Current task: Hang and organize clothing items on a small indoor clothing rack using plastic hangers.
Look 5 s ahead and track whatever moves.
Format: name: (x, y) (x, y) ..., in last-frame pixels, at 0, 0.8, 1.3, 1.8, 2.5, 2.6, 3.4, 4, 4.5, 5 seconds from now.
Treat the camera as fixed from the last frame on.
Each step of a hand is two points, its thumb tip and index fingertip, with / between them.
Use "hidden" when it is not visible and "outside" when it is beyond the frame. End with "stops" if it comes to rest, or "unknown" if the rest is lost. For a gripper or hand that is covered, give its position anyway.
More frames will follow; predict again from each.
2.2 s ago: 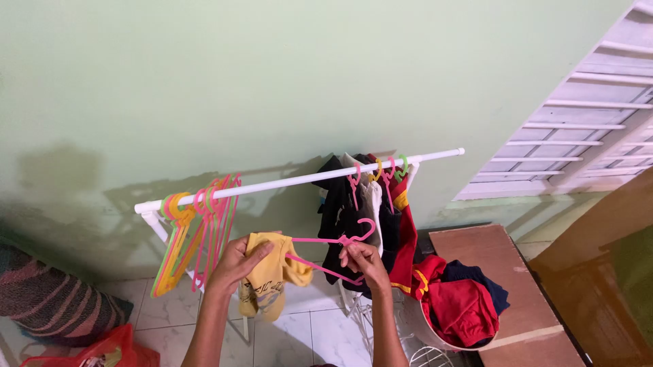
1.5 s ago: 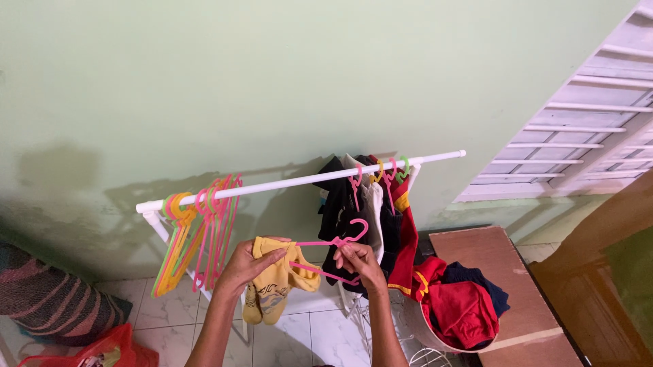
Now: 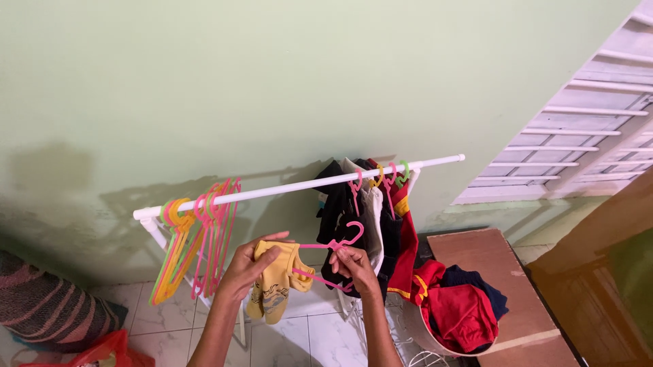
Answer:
small yellow printed shirt: (276, 278) (279, 284) (281, 279) (287, 287) (285, 281) (285, 283) (283, 284) (285, 287) (282, 290) (272, 294)
pink plastic hanger: (333, 248) (332, 249) (334, 248) (337, 248) (338, 249) (338, 250) (331, 252) (328, 252) (318, 257) (309, 260)
left hand: (279, 248)/(286, 235) (290, 255)/(291, 234) (280, 250)/(290, 242) (275, 259)/(286, 240) (268, 252)/(281, 244) (271, 255)/(280, 243) (281, 259)/(284, 250) (280, 260)/(283, 250) (285, 269)/(278, 259) (276, 267)/(275, 258)
right hand: (340, 250)/(332, 261) (340, 251)/(331, 263) (342, 249)/(332, 261) (345, 249)/(336, 264) (347, 250)/(339, 265) (347, 250)/(338, 265) (339, 253)/(332, 265) (338, 252)/(331, 265) (327, 258)/(322, 267) (327, 259)/(321, 265)

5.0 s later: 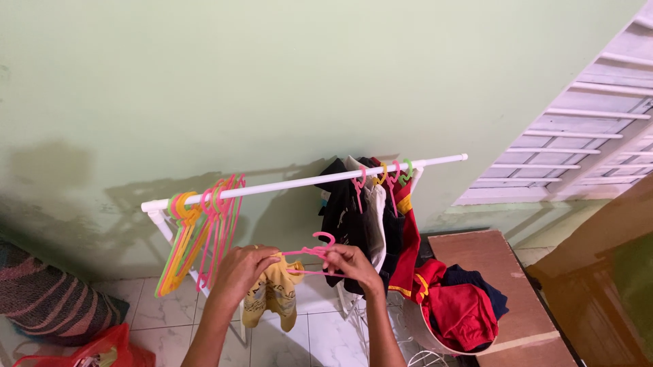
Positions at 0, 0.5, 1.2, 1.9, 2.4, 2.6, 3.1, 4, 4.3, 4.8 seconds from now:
small yellow printed shirt: (274, 286) (273, 282) (278, 285) (275, 281) (276, 277) (280, 275) stops
pink plastic hanger: (310, 254) (301, 252) (298, 256) (293, 253) (283, 247) (279, 245) (280, 246) (292, 245) (297, 248) (289, 246)
left hand: (279, 260)/(277, 251) (272, 261)/(270, 251) (281, 261)/(277, 251) (275, 260)/(274, 250) (263, 253)/(259, 244) (258, 252)/(255, 242) (257, 252)/(254, 243) (266, 253)/(268, 244) stops
right hand: (328, 253)/(322, 259) (329, 255)/(325, 261) (334, 243)/(322, 252) (303, 267)/(309, 270) (322, 255)/(320, 256) (331, 251)/(328, 254) (339, 246)/(337, 249) (330, 250)/(333, 250) (327, 249)/(331, 250) (332, 249)/(329, 239)

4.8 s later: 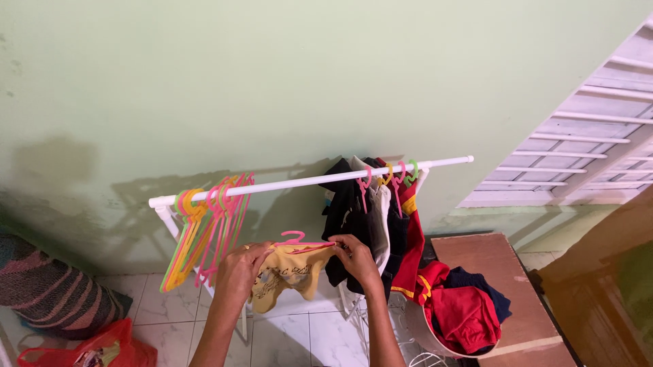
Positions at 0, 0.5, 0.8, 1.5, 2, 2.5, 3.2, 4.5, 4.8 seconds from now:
pink plastic hanger: (293, 244) (302, 251) (299, 247) (306, 251) (301, 246) (302, 246) (298, 247) (290, 242) (294, 243)
left hand: (270, 251)/(270, 242) (277, 255)/(277, 247) (274, 253)/(275, 245) (282, 257)/(281, 251) (276, 255)/(276, 245) (275, 257)/(277, 247) (280, 256)/(276, 247) stops
right hand: (335, 248)/(332, 238) (335, 242)/(332, 239) (338, 249)/(336, 234) (327, 245)/(328, 234) (335, 247)/(339, 242) (331, 246)/(333, 242) (320, 248)/(321, 245) (342, 247)/(337, 236) (330, 250)/(331, 243)

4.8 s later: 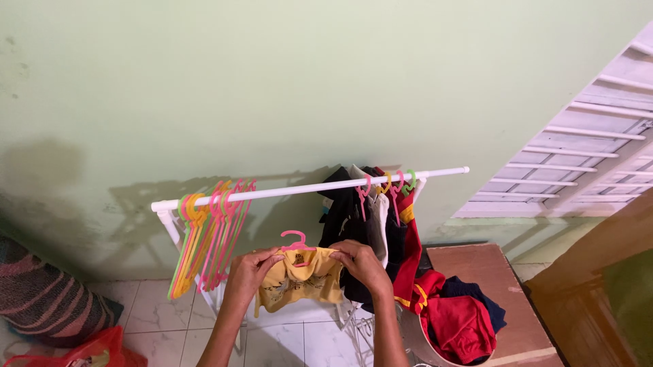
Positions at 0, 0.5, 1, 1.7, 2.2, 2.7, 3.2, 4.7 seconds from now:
small yellow printed shirt: (298, 279) (302, 282) (304, 270) (311, 260) (316, 252) (318, 250) (319, 247) (328, 248)
pink plastic hanger: (296, 248) (307, 240) (315, 231) (326, 214) (331, 207) stops
left hand: (281, 257)/(276, 247) (280, 260)/(278, 238) (271, 250)/(270, 234) (283, 222)/(281, 215) (288, 211)/(287, 206) (293, 207)/(292, 200) (293, 204)/(292, 196) (305, 199)/(301, 194)
right hand: (332, 255)/(332, 249) (343, 249)/(343, 243) (349, 246)/(349, 240) (358, 239)/(361, 234) (359, 234)/(364, 230) (358, 234)/(363, 230) (361, 239)/(364, 237) (358, 243)/(365, 238)

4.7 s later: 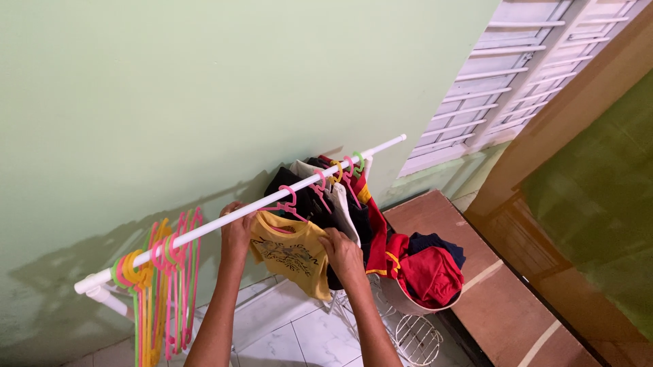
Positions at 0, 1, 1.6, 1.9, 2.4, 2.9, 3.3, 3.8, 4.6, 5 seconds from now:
pink plastic hanger: (286, 208) (299, 202) (297, 201) (295, 201) (296, 199) (296, 201) (295, 201) (296, 199) (291, 202) (290, 204)
left hand: (253, 211)/(247, 206) (267, 210)/(260, 196) (274, 218)/(267, 201) (276, 219)/(267, 201) (272, 225)/(263, 206) (273, 231)/(264, 214) (275, 232)/(266, 215) (291, 228)/(286, 213) (298, 224)/(290, 208) (298, 224)/(290, 210)
right hand: (321, 238)/(326, 231) (323, 241)/(328, 233) (319, 245)/(325, 245) (315, 247)/(321, 249) (312, 246)/(314, 233) (307, 249)/(309, 235) (310, 249)/(311, 235) (311, 252)/(313, 235) (307, 261)/(308, 228) (307, 266)/(308, 231)

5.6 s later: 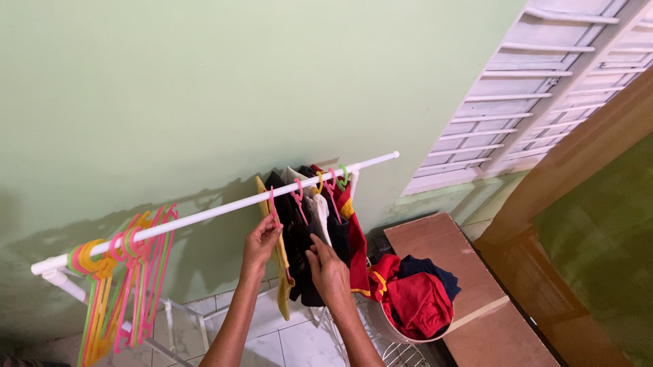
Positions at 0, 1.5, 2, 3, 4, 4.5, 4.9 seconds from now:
left hand: (280, 228)/(275, 212) (279, 234)/(271, 213) (275, 238)/(267, 211) (279, 243)/(264, 218) (276, 245)/(265, 219) (286, 240)/(271, 216) (305, 238)/(275, 214)
right hand: (309, 252)/(313, 235) (310, 255)/(316, 236) (312, 254)/(316, 236) (322, 240)/(329, 221) (322, 241)/(325, 220) (329, 241)/(333, 222) (342, 242)/(348, 222)

